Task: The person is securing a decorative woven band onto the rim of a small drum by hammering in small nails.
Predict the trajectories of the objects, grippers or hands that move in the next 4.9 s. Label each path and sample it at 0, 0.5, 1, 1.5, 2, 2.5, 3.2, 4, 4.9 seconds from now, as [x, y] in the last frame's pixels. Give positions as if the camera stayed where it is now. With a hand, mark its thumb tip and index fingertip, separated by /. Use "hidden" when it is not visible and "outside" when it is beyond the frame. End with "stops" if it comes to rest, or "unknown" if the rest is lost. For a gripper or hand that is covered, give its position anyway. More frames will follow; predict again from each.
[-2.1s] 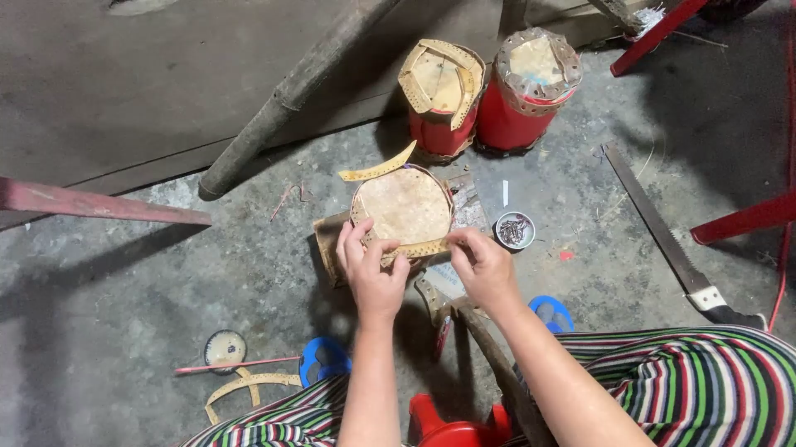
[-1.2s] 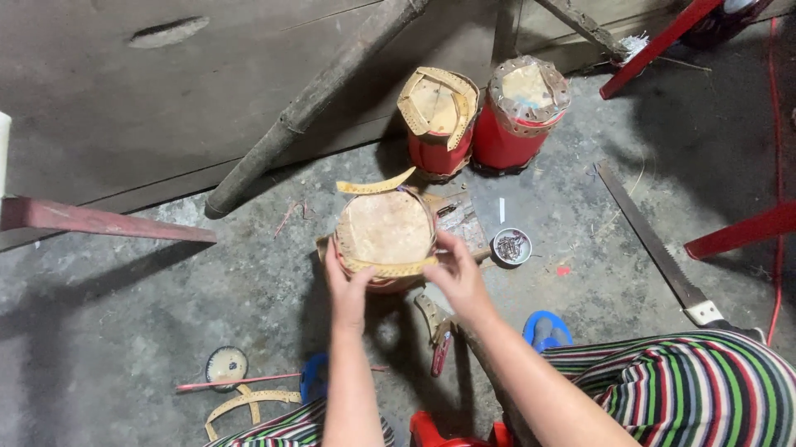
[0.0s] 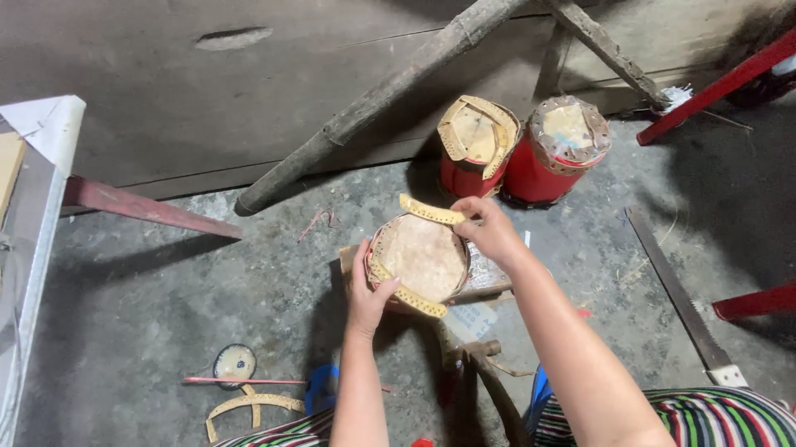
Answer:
curved yellow woven band: [432, 212] [426, 215] [405, 211] [403, 217] [407, 216] [405, 215] [407, 212] [407, 218] [426, 220]
left hand: [401, 281]/[366, 241] [400, 280]/[365, 240] [403, 282]/[368, 242] [404, 282]/[369, 242] [404, 283]/[369, 241] [403, 281]/[370, 241] [402, 281]/[369, 240] [403, 282]/[369, 241] [383, 282]/[353, 253]
right hand: [454, 229]/[454, 208] [430, 202]/[429, 181] [415, 213]/[394, 206] [417, 216]/[398, 219] [418, 217]/[397, 209] [422, 223]/[399, 209] [424, 208]/[407, 206] [416, 213]/[407, 216] [416, 329]/[425, 275]

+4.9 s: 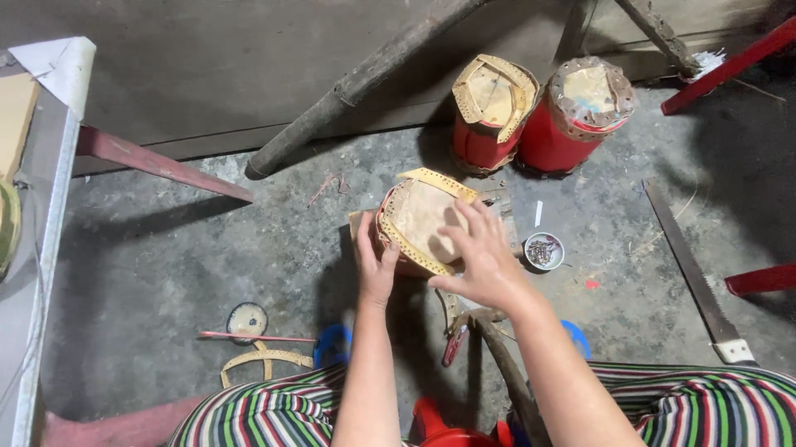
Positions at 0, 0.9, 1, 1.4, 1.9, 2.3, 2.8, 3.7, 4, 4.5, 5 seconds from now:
left hand: [395, 240]/[365, 212] [423, 255]/[398, 227] [424, 255]/[398, 227] [425, 257]/[398, 228] [437, 262]/[392, 218] [433, 268]/[366, 225] [435, 263]/[370, 234] [429, 261]/[371, 235] [436, 263]/[376, 231] [430, 263]/[370, 237] [431, 270]/[369, 237]
right hand: [428, 285]/[438, 233] [447, 262]/[446, 256] [447, 262]/[446, 254] [446, 267]/[445, 259] [447, 270]/[445, 266] [481, 236]/[479, 229] [545, 262]/[544, 252] [560, 260]/[554, 251] [549, 250]/[542, 247] [540, 250]/[538, 248] [539, 252]/[539, 253]

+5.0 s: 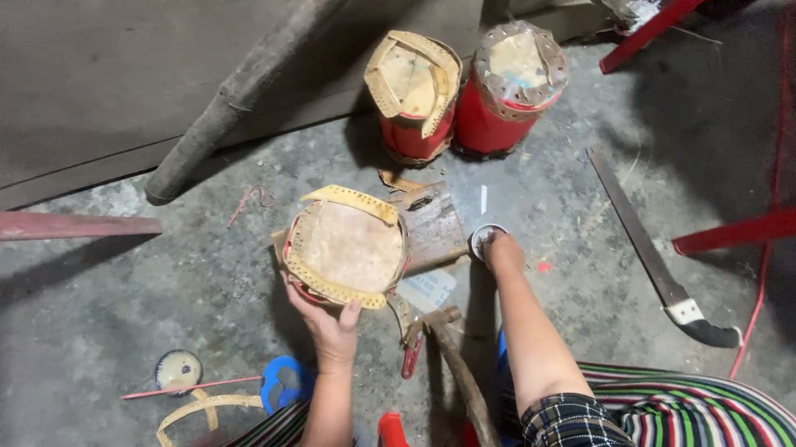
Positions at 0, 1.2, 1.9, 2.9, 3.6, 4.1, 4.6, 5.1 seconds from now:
left hand: [361, 305]/[286, 275] [364, 300]/[292, 269] [361, 300]/[291, 273] [360, 300]/[284, 273] [363, 299]/[347, 287] stops
right hand: [489, 240]/[490, 240] [484, 251]/[484, 241] [496, 237]/[496, 234] [501, 207]/[503, 208] [368, 297]/[362, 298] [363, 303]/[362, 308] [364, 292]/[362, 294] [359, 297]/[358, 300]

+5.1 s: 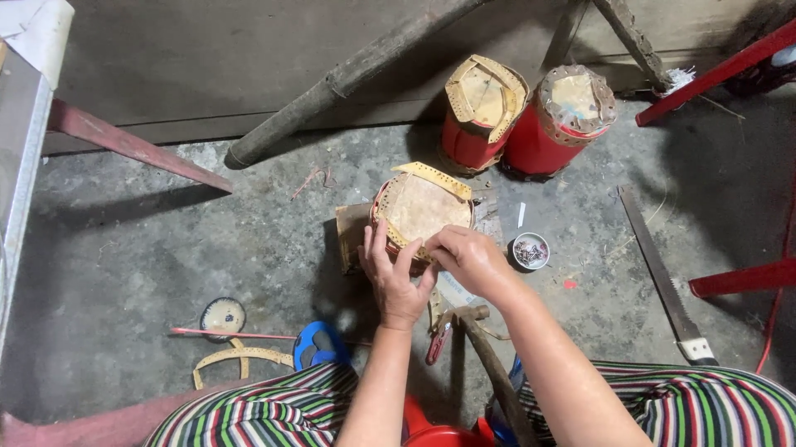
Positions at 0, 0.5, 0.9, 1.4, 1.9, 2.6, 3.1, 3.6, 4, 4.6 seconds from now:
wooden-handled claw hammer: [488, 355] [488, 355] [488, 355] [488, 355] [488, 355] [488, 355] [488, 355] [512, 322] [500, 294] [477, 300]
left hand: [437, 261]/[421, 244] [437, 262]/[417, 242] [430, 264]/[418, 256] [427, 262]/[421, 261] [427, 255]/[422, 258] [432, 256]/[426, 259] [430, 254]/[425, 261] [426, 256]/[421, 258] [430, 251]/[425, 260] [429, 255]/[429, 253]
right hand: [434, 252]/[433, 254] [428, 254]/[430, 255] [434, 254]/[429, 256] [428, 257]/[429, 257] [442, 272]/[441, 252] [447, 267]/[445, 255] [478, 282]/[491, 277] [491, 311]/[497, 288] [482, 305]/[477, 287] [459, 309]/[467, 287]

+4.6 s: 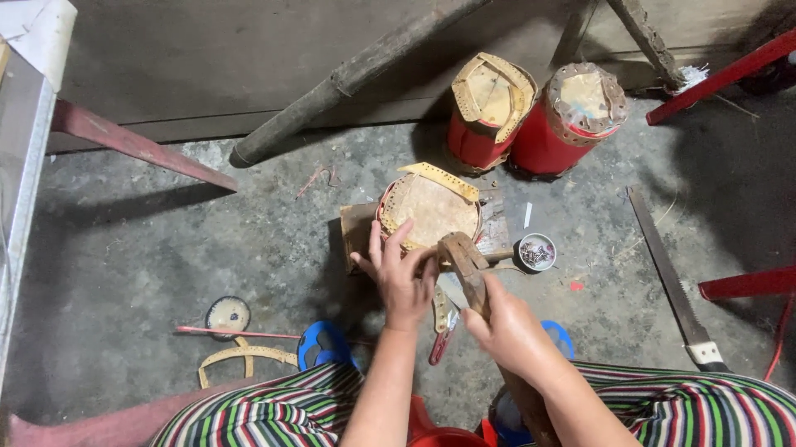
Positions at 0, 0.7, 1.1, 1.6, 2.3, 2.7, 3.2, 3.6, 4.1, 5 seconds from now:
wooden-handled claw hammer: [485, 304] [496, 305] [500, 305] [507, 304] [501, 304] [505, 305] [511, 308] [519, 304] [510, 305] [498, 308]
right hand: [466, 313]/[474, 290] [461, 305]/[472, 277] [463, 311]/[474, 281] [477, 315]/[474, 281] [473, 314]/[476, 280] [475, 316]/[478, 272] [480, 319]/[478, 279] [484, 309]/[494, 307] [477, 307]/[484, 276] [470, 309]/[471, 257]

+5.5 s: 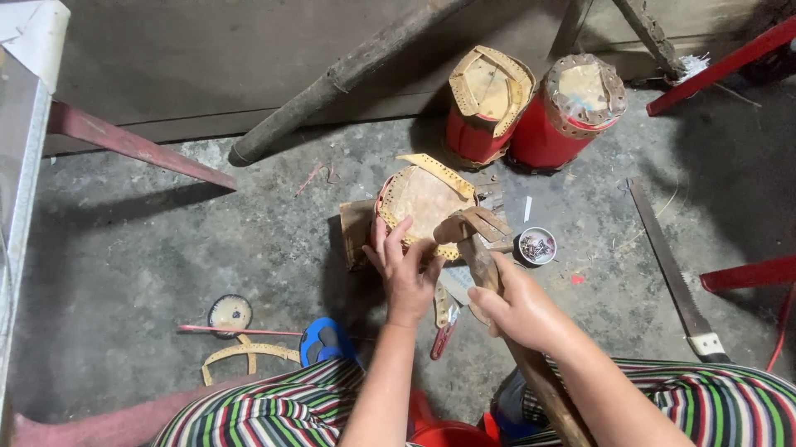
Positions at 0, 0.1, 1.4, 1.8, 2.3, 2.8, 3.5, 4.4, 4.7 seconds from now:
wooden-handled claw hammer: [494, 289] [494, 289] [506, 295] [503, 296] [503, 294] [500, 297] [494, 295] [495, 302] [485, 306]
right hand: [472, 294]/[473, 267] [474, 295]/[478, 266] [479, 298]/[504, 307] [477, 302]/[478, 263] [478, 304]/[488, 283] [471, 295]/[489, 294] [472, 297]/[476, 274] [474, 305]/[475, 243] [458, 306]/[472, 275]

